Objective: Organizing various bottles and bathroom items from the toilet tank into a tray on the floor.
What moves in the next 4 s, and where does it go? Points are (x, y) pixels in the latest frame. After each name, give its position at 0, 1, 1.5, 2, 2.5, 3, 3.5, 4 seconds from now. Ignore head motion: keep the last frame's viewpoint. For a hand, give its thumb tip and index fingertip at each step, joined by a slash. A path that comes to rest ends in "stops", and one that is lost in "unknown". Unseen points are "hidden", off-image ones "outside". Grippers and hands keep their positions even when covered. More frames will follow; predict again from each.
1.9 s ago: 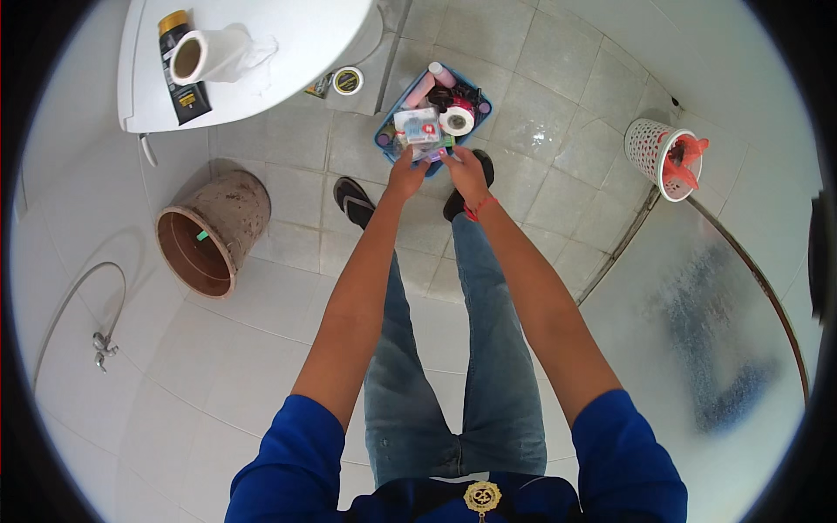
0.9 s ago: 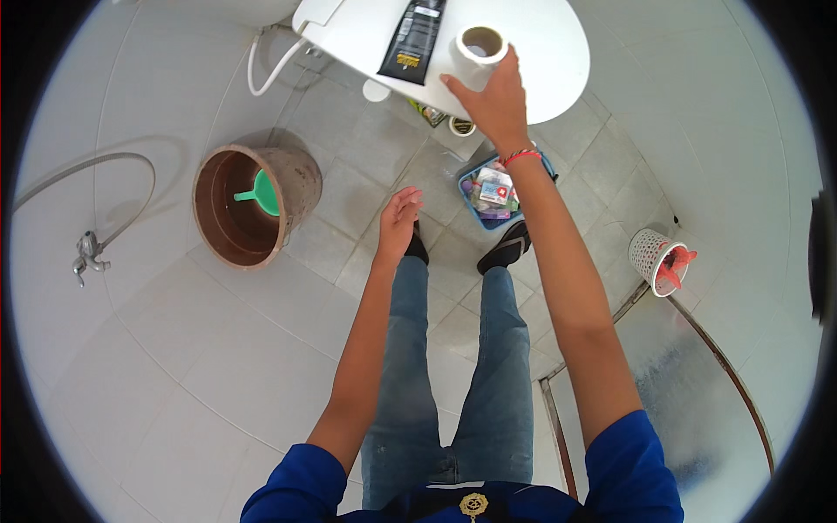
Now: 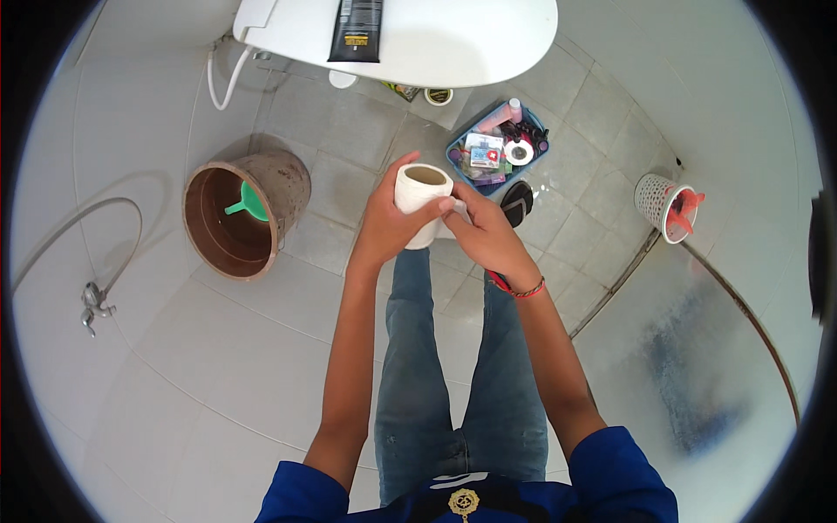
white toilet paper roll: (421, 199) (535, 214) (522, 213) (526, 194) (500, 161) (462, 141) stops
left hand: (444, 197)/(418, 156) (521, 195)/(508, 174) (512, 184)/(516, 188) (515, 182)/(498, 182) (488, 162)/(478, 155) (448, 171)/(438, 165) (432, 169)/(425, 166) (409, 150)/(412, 148)
right hand: (445, 210)/(440, 186) (537, 209)/(531, 205) (532, 196)/(529, 185) (535, 191)/(531, 187) (497, 163)/(510, 160) (478, 156)/(487, 153) (496, 148)/(500, 144) (435, 101)/(445, 88)

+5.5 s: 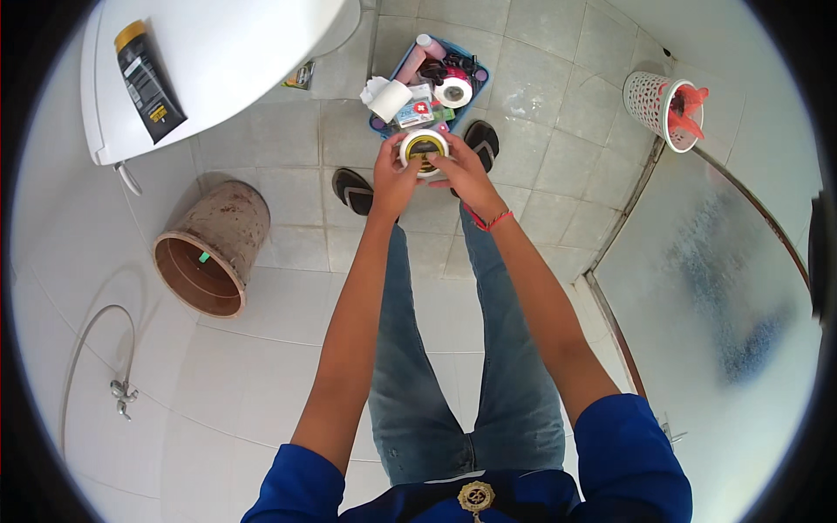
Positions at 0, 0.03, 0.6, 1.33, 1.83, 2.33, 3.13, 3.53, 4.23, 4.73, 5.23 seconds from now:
white jar with black and yellow lid: (424, 152) (427, 150) (462, 122) (460, 110) stops
black tube with gold cap: (149, 84) (149, 84) (149, 84) (149, 84) (149, 84) (145, 72) (235, 140) (361, 228) (467, 154) (443, 107) (436, 105)
left hand: (415, 151)/(411, 137) (422, 151)/(415, 134) (447, 123)/(436, 110) (455, 139)/(451, 133) (330, 176)/(338, 165) (273, 248)/(281, 236) (258, 202)/(260, 179) (335, 190)/(339, 179) (438, 157)/(432, 150) (449, 130)/(432, 117) (451, 135)/(433, 122)
right hand: (432, 157)/(436, 136) (436, 156)/(439, 134) (456, 124)/(458, 118) (475, 131)/(473, 118) (323, 105)/(324, 77) (150, 101)/(167, 26) (249, 152)/(258, 142) (371, 240)/(373, 225) (473, 152)/(474, 154) (453, 106)/(455, 101) (474, 122)/(473, 111)

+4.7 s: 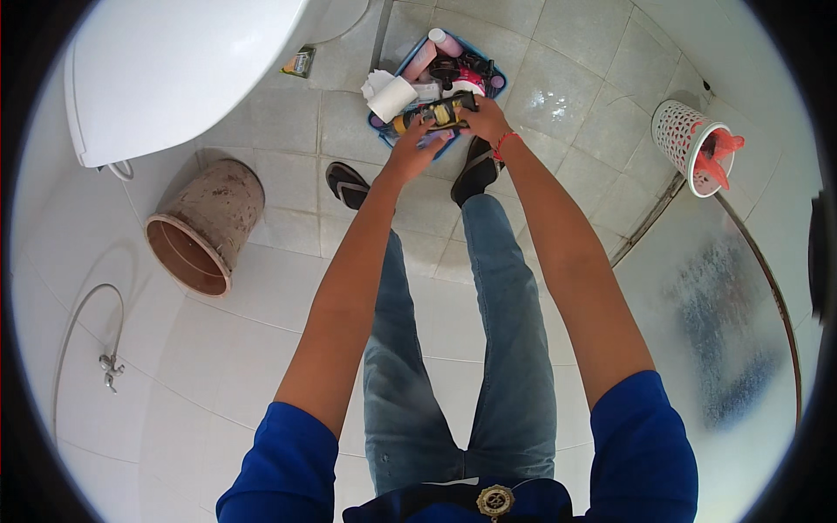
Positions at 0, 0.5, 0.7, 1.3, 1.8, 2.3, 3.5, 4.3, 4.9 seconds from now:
lime green tube with silver cap: (299, 61) (299, 61) (299, 61) (299, 61) (284, 48) (299, 72) (432, 108) (424, 83) (426, 83)
left hand: (440, 140)/(426, 122) (443, 144)/(427, 126) (417, 147)/(408, 133) (288, 174)/(302, 163) (268, 183)/(286, 171) (262, 176)/(280, 166) (406, 118)/(390, 122) (420, 107)/(411, 110) (344, 161)/(346, 161)
right hand: (450, 112)/(454, 106) (470, 132)/(471, 119) (463, 146)/(464, 147) (332, 134)/(330, 113) (289, 71)/(289, 43) (302, 97)/(305, 68) (469, 102)/(475, 88) (488, 129)/(495, 116) (365, 122)/(367, 107)

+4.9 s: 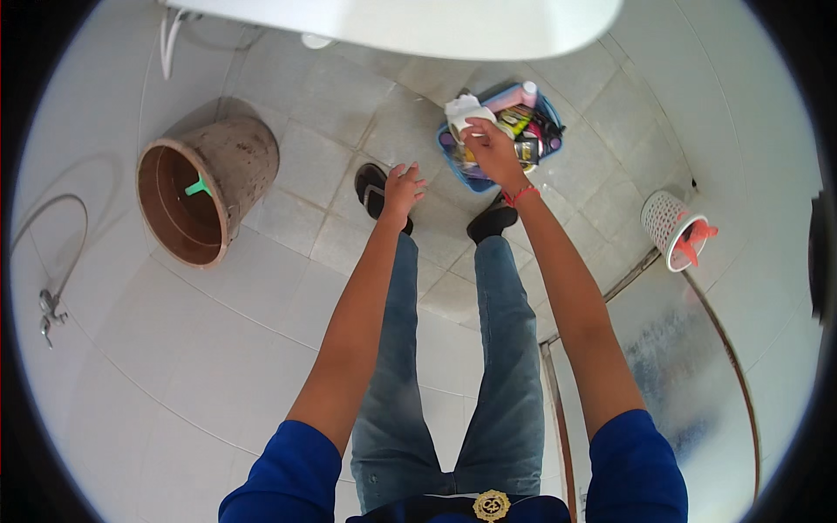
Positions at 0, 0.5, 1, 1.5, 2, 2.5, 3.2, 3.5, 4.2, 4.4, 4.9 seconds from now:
round jar with plain white lid: (315, 39) (315, 39) (322, 37) (356, 148) (475, 199) (483, 182) (471, 174) (473, 171) (465, 199) (483, 219) (573, 236)
blue plastic tray: (501, 136) (501, 136) (501, 136) (501, 136) (501, 136) (501, 136) (501, 136) (499, 135) (498, 186) (510, 211) (576, 230)
left hand: (415, 164)/(405, 165) (343, 157)/(352, 158) (317, 155)/(330, 156) (342, 140)/(367, 140) (459, 186)/(466, 192) (477, 185)/(461, 176) (469, 173)/(432, 154) (475, 173)/(443, 167) (471, 203)/(441, 195) (480, 217)/(454, 203) (574, 238)/(559, 223)
right hand: (464, 137)/(466, 123) (333, 60)/(334, 20) (333, 53)/(330, 16) (357, 172)/(376, 119) (468, 206)/(490, 193) (474, 190)/(498, 171) (509, 178)/(512, 173) (558, 123)/(567, 118) (553, 195)/(555, 195) (552, 225)/(552, 222) (600, 256)/(598, 254)

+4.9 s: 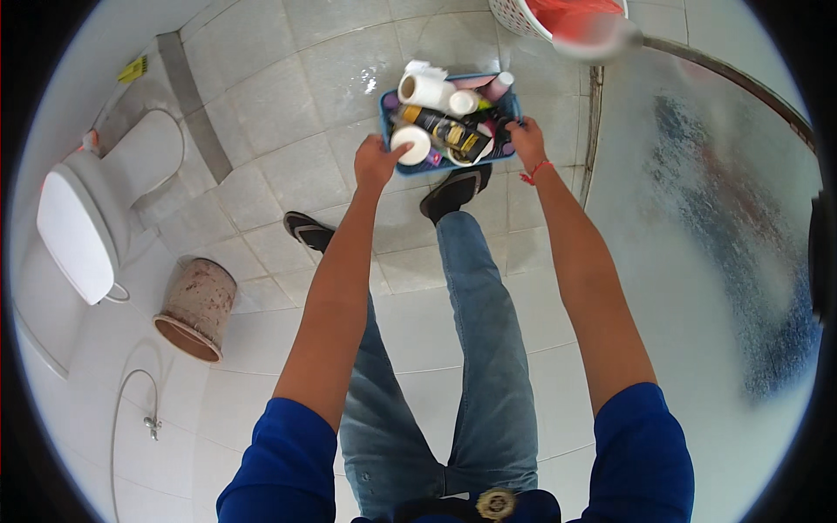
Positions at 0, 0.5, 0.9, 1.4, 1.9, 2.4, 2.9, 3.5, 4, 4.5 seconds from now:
black tube with gold cap: (447, 131) (447, 131) (464, 100) (475, 104) (485, 119) (449, 99) (445, 101) (441, 102) (433, 105) (441, 116)
round jar with plain white lid: (411, 145) (454, 115) (455, 134) (429, 197) (426, 175) (436, 148) (464, 143) (454, 143) (453, 143) (455, 153)
blue plastic tray: (450, 123) (491, 104) (481, 101) stops
toilet roll in pink wrapper: (484, 139) (484, 139) (484, 139) (484, 139) (484, 139) (484, 139) (500, 114) (523, 151) (518, 134) (499, 122)
left hand: (413, 147)/(388, 147) (445, 136)/(449, 100) (445, 155)/(447, 115) (434, 214)/(421, 179) (432, 192)/(414, 156) (441, 165)/(426, 128) (451, 156)/(473, 125) (448, 161)/(465, 117) (442, 158)/(458, 126) (439, 164)/(459, 140)
right hand: (505, 123)/(512, 120) (537, 116)/(559, 110) (483, 109)/(482, 105) (446, 100)/(436, 80) (477, 127)/(484, 103) (470, 124)/(481, 104) (503, 121)/(509, 111) (539, 160)/(542, 146) (536, 145)/(540, 129) (511, 122)/(515, 106)

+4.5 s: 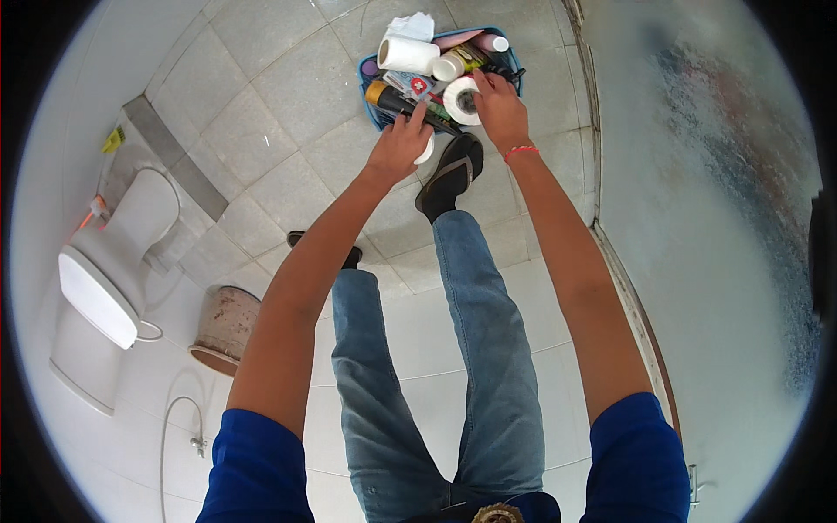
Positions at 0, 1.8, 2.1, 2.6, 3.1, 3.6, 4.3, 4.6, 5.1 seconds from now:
white toilet paper roll: (408, 55) (469, 54) (481, 39) (481, 40) (481, 40) hidden hidden hidden hidden
black tube with gold cap: (408, 107) (469, 160) (431, 188) (411, 174) (404, 177) (396, 178) (390, 176) (389, 174) (376, 153)
round jar with plain white lid: (422, 146) (480, 198) (442, 220) (425, 198) (419, 198) (409, 197) (405, 194) (404, 194) (391, 179)
clear plastic pack with blue and red label: (413, 86) (412, 61) (414, 32) (481, 67) (448, 61) stops
left hand: (409, 162)/(423, 131) (480, 209)/(474, 175) (448, 231)/(434, 197) (436, 215)/(413, 182) (433, 215)/(408, 182) (422, 213)/(395, 181) (421, 208)/(393, 179) (419, 209)/(389, 179) (414, 188)/(373, 165)
right hand: (476, 96)/(476, 76) (434, 54)/(419, 34) (440, 35)/(432, 4) (501, 70)/(495, 43) (418, 105)/(409, 93) (422, 93)/(421, 89) (418, 84)/(416, 83) (419, 88)/(417, 85) (427, 108)/(428, 96)

